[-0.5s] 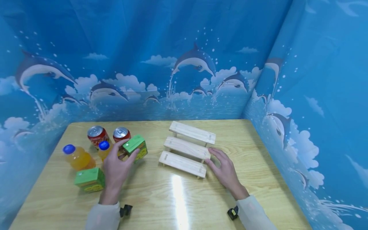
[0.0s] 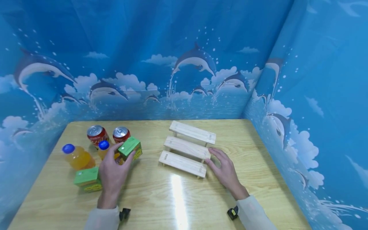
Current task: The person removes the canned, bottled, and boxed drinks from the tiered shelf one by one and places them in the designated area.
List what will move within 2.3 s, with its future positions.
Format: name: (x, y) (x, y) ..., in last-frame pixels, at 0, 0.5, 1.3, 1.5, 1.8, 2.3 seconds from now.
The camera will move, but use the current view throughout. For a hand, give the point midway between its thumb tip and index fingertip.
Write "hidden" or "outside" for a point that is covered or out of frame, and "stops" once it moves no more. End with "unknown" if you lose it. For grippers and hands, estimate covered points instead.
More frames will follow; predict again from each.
green drink carton: (131, 149) (131, 154) (130, 158) (130, 159) (130, 160) hidden
left hand: (127, 148) (127, 153) (126, 157) stops

